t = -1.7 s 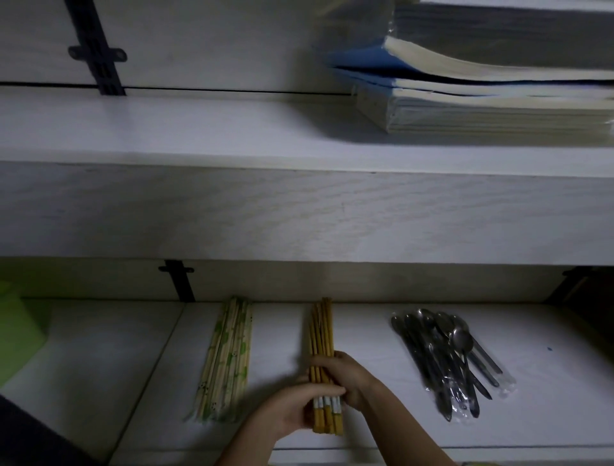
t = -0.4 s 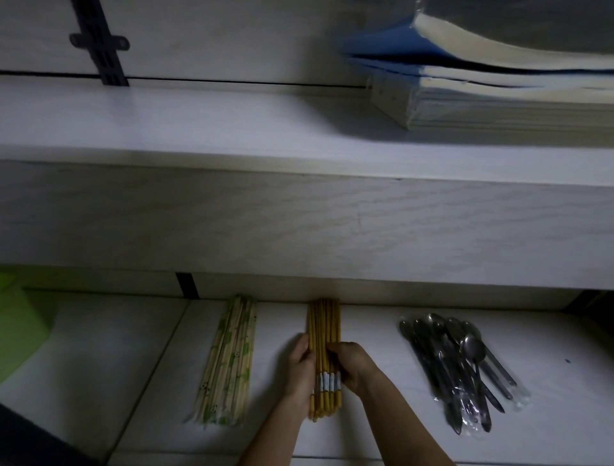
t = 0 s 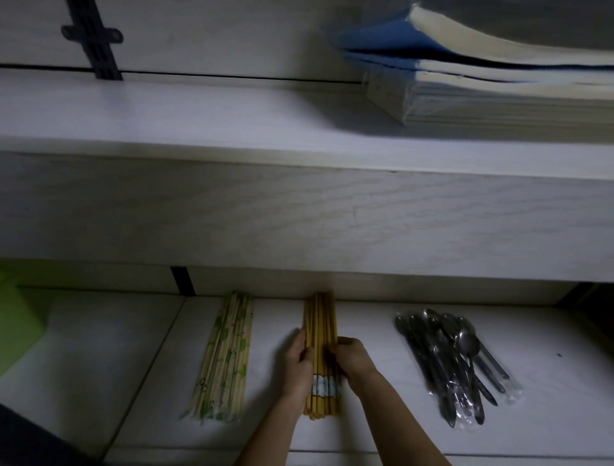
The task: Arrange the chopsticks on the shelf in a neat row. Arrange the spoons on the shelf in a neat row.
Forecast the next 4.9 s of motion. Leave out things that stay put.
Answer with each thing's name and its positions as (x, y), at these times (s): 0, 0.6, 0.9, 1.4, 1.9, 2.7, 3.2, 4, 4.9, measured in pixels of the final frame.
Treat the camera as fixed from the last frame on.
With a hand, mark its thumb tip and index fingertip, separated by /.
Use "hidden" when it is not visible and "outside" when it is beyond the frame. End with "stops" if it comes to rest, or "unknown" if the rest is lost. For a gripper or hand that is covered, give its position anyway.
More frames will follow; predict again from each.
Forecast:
stack of bare metal spoons: (457, 367) (457, 367) (457, 367) (457, 367) (457, 367) (457, 377) (426, 378) (445, 376) (418, 378)
metal spoon: hidden hidden hidden hidden hidden hidden (473, 362) (466, 383) (434, 385)
metal spoon: hidden hidden hidden hidden hidden hidden hidden (504, 368) (474, 351)
left hand: (310, 348)/(307, 328) (299, 356)/(299, 327) (300, 360)/(297, 331) (301, 350)/(305, 329) (377, 346)/(392, 346) (444, 335)/(457, 334) (409, 334)/(421, 331) (427, 331)/(443, 335) (399, 333)/(412, 331)
right hand: (330, 348)/(321, 346) (341, 358)/(335, 343) (340, 362)/(332, 349) (346, 357)/(339, 344) (477, 350)/(469, 355) (491, 343)/(488, 352) (471, 358)/(473, 358) (468, 383)/(469, 399) (460, 336)/(460, 346)

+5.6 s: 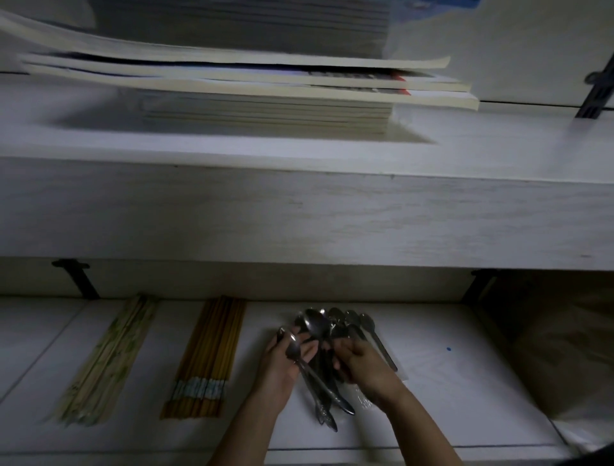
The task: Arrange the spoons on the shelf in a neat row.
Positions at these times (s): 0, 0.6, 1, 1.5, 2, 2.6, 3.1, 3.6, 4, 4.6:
stack of bare metal spoons: (309, 378) (314, 362) (317, 362) (317, 361) (292, 371) (283, 378) (307, 373) (309, 375) (306, 376) (292, 385)
metal spoon: (328, 352) (312, 359) hidden hidden hidden hidden hidden hidden hidden hidden
metal spoon: hidden hidden hidden hidden (323, 378) (340, 364) (307, 367) (309, 371) hidden hidden
left hand: (295, 333)/(305, 328) (292, 329)/(307, 326) (283, 323)/(305, 319) (284, 325)/(299, 324) (267, 334)/(279, 330) (262, 336)/(271, 334) (283, 339)/(307, 339) (283, 333)/(303, 333) (286, 338)/(299, 335) (274, 341)/(287, 339)
right hand: (335, 340)/(326, 355) (315, 347)/(309, 351) (315, 343)/(311, 346) (323, 356)/(325, 357) (305, 366)/(311, 397) (341, 356)/(340, 360) (307, 360)/(300, 346) (317, 365)/(307, 337) (308, 377)/(302, 374) (342, 357)/(345, 364)

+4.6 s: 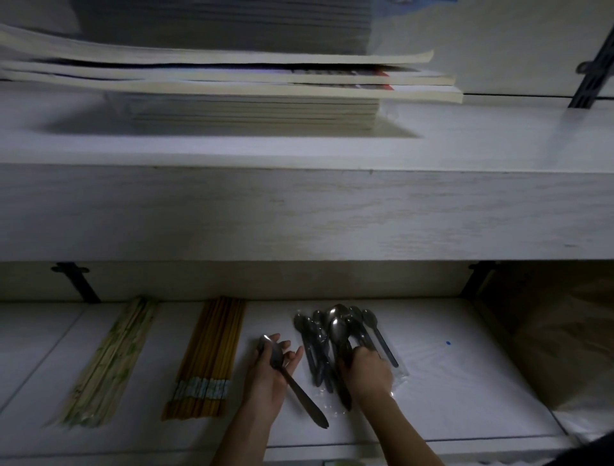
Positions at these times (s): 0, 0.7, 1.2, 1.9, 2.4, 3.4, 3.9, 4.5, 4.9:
stack of bare metal spoons: (293, 382) (310, 378) (305, 377) (290, 381) (286, 383) (303, 382) (307, 376) (295, 379) (290, 379)
metal spoon: (343, 357) (308, 371) hidden hidden hidden hidden hidden hidden hidden
metal spoon: hidden (334, 339) (334, 339) (334, 345) (342, 348) (313, 354) hidden hidden hidden
left hand: (273, 339)/(286, 337) (285, 336)/(307, 338) (287, 336)/(302, 334) (265, 337)/(279, 339) (262, 339)/(276, 339) (276, 335)/(294, 334) (284, 333)/(301, 334) (272, 340)/(281, 339) (267, 340)/(277, 338)
right hand: (342, 353)/(345, 361) (306, 363)/(303, 367) (301, 370)/(298, 366) (324, 343)/(332, 348) (329, 336)/(331, 346) (315, 352)/(304, 359) (302, 367)/(299, 355) (343, 346)/(334, 342) (353, 343)/(359, 338)

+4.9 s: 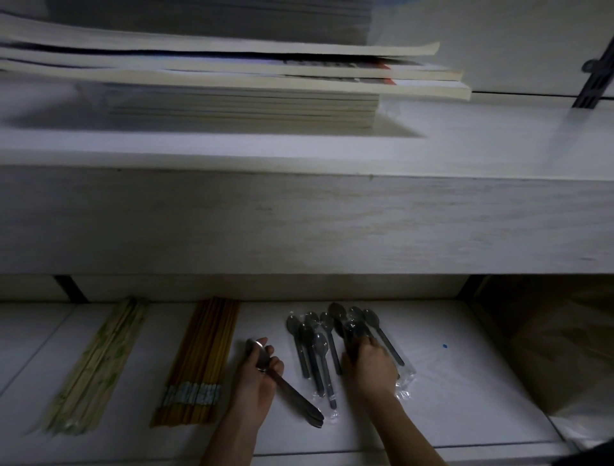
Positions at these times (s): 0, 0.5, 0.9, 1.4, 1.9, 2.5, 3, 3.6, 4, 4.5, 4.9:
stack of bare metal spoons: (284, 384) (288, 384) (301, 385) (304, 381) (293, 392) (295, 395) (305, 391) (309, 384) (297, 388) (273, 393) (271, 379)
metal spoon: (345, 336) (351, 331) (302, 368) hidden hidden hidden hidden hidden hidden hidden hidden
metal spoon: hidden (351, 357) (351, 357) (351, 357) (352, 357) (357, 357) (321, 367) hidden hidden hidden hidden
left hand: (261, 344)/(270, 342) (267, 341)/(277, 340) (273, 336)/(295, 339) (275, 339)/(293, 340) (271, 349)/(282, 347) (272, 347)/(284, 349) (280, 341)/(298, 341) (286, 339)/(303, 338) (281, 344)/(293, 345) (268, 349)/(279, 353) (265, 375)/(278, 368)
right hand: (349, 346)/(355, 341) (364, 342)/(361, 335) (313, 375)/(305, 357) (310, 381)/(307, 374) (351, 358)/(351, 367) (355, 365)/(350, 376) (331, 372)/(320, 384) (309, 385)/(312, 391) (301, 392)/(302, 416) (275, 396)/(266, 412) (267, 376)/(267, 385)

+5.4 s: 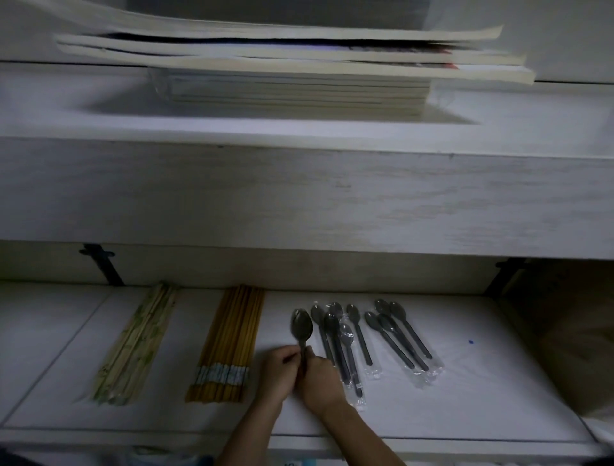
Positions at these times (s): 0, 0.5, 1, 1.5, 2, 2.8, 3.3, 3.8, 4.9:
bunch of plastic-wrapped spoons: (401, 338) (401, 338) (401, 338) (401, 338) (400, 334) (412, 332) (412, 359) (420, 371) (410, 375)
bunch of plastic-wrapped spoons: (340, 345) (340, 345) (340, 345) (340, 345) (348, 344) (382, 352) (384, 347) hidden hidden
left hand: (297, 353)/(304, 346) (299, 355)/(307, 345) (297, 352)/(304, 343) (306, 343)/(312, 330) (356, 354)/(343, 329) (364, 351)/(357, 334) (391, 319)/(402, 326) (373, 322)/(386, 317) (354, 318)/(375, 333)
right hand: (302, 355)/(301, 350) (306, 358)/(306, 355) (307, 354)/(303, 351) (335, 345)/(325, 339) (401, 345)/(409, 332) (407, 329)/(405, 335) (398, 349)/(402, 363) (393, 356)/(397, 373) (397, 348)/(390, 363)

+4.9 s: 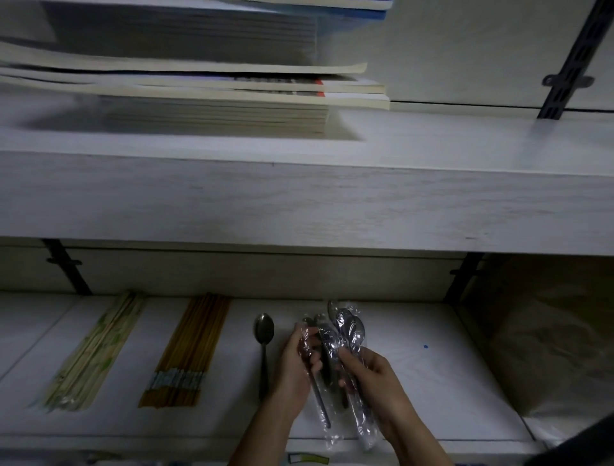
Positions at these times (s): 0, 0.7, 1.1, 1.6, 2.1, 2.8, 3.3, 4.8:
bunch of plastic-wrapped spoons: (351, 375) (346, 371) (337, 360) (343, 365) (345, 367) (343, 370) (337, 371) (312, 363)
left hand: (304, 321)/(321, 335) (307, 325)/(308, 330) (294, 316)/(310, 318) (298, 328)/(303, 320) (305, 314)/(328, 312) (300, 324)/(305, 323) (306, 317)/(315, 321) (314, 329)/(327, 326)
right hand: (337, 348)/(330, 363) (338, 355)/(331, 362) (326, 352)/(327, 363) (338, 347)/(338, 367) (331, 350)/(329, 365) (332, 348)/(332, 366) (332, 345)/(330, 359) (307, 348)/(310, 315)

